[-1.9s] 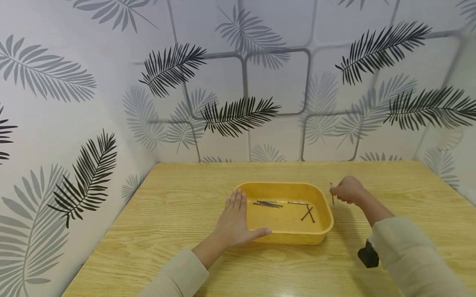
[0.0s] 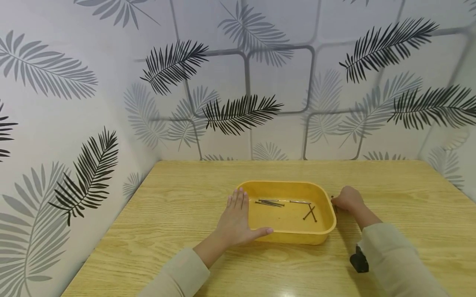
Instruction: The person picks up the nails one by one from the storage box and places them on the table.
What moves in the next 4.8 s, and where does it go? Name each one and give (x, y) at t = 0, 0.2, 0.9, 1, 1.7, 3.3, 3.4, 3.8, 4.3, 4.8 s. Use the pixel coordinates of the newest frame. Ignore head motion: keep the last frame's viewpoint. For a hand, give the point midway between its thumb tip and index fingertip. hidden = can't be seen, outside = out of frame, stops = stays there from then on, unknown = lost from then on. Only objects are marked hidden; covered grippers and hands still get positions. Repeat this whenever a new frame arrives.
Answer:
dark metal nail: (309, 213) (309, 213) (309, 213) (309, 213) (309, 213) (309, 213) (308, 213) (304, 212) (298, 203) (297, 199)

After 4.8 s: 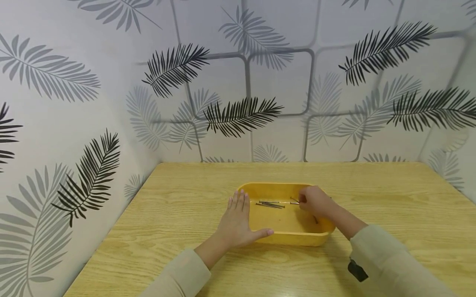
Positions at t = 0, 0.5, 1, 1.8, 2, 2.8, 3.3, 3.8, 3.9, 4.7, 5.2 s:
dark metal nail: (297, 200) (300, 196) (305, 187) (316, 183) (319, 183) (330, 184) (337, 188) (343, 193) (344, 195) (347, 202) (347, 206)
right hand: (297, 200) (297, 195) (301, 187) (312, 183) (315, 182) (325, 184) (331, 188) (338, 194) (338, 195) (342, 202) (343, 206)

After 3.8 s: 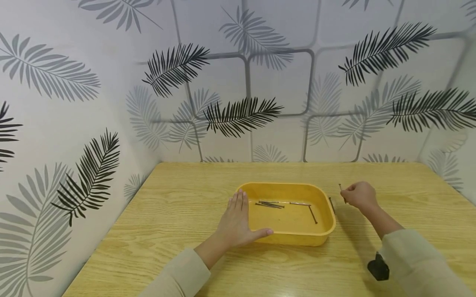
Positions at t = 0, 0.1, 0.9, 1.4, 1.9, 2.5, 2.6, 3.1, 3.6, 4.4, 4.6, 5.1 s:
dark metal nail: (343, 193) (343, 195) (346, 202) (346, 206) stops
right hand: (337, 195) (338, 195) (341, 202) (342, 206) (342, 206) (341, 205) (341, 205) (344, 201) (335, 189) (322, 179) (318, 180) (304, 181)

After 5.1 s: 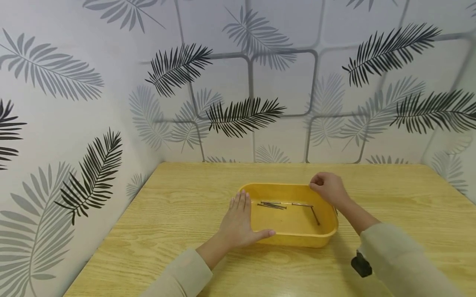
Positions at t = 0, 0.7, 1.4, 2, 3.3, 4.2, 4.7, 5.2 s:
dark metal nail: (302, 205) (302, 205) (302, 205) (297, 208) (297, 202) (301, 196) (305, 191) (313, 188)
right hand: (306, 182) (296, 196) (301, 200) (298, 202) (294, 200) (298, 193) (302, 189) (308, 186)

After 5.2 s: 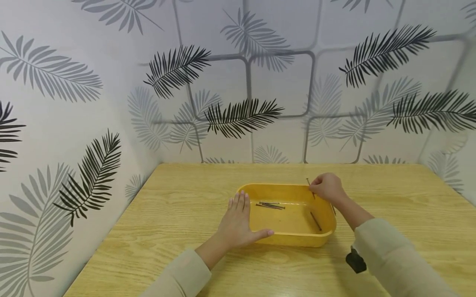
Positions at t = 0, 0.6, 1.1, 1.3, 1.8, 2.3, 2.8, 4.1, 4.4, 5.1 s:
dark metal nail: (311, 188) (319, 187) (325, 187) (327, 188) (335, 191) (342, 192) (347, 195) (357, 202) (357, 204) (359, 209)
right hand: (306, 186) (315, 185) (320, 185) (322, 186) (329, 190) (335, 190) (341, 194) (349, 200) unknown

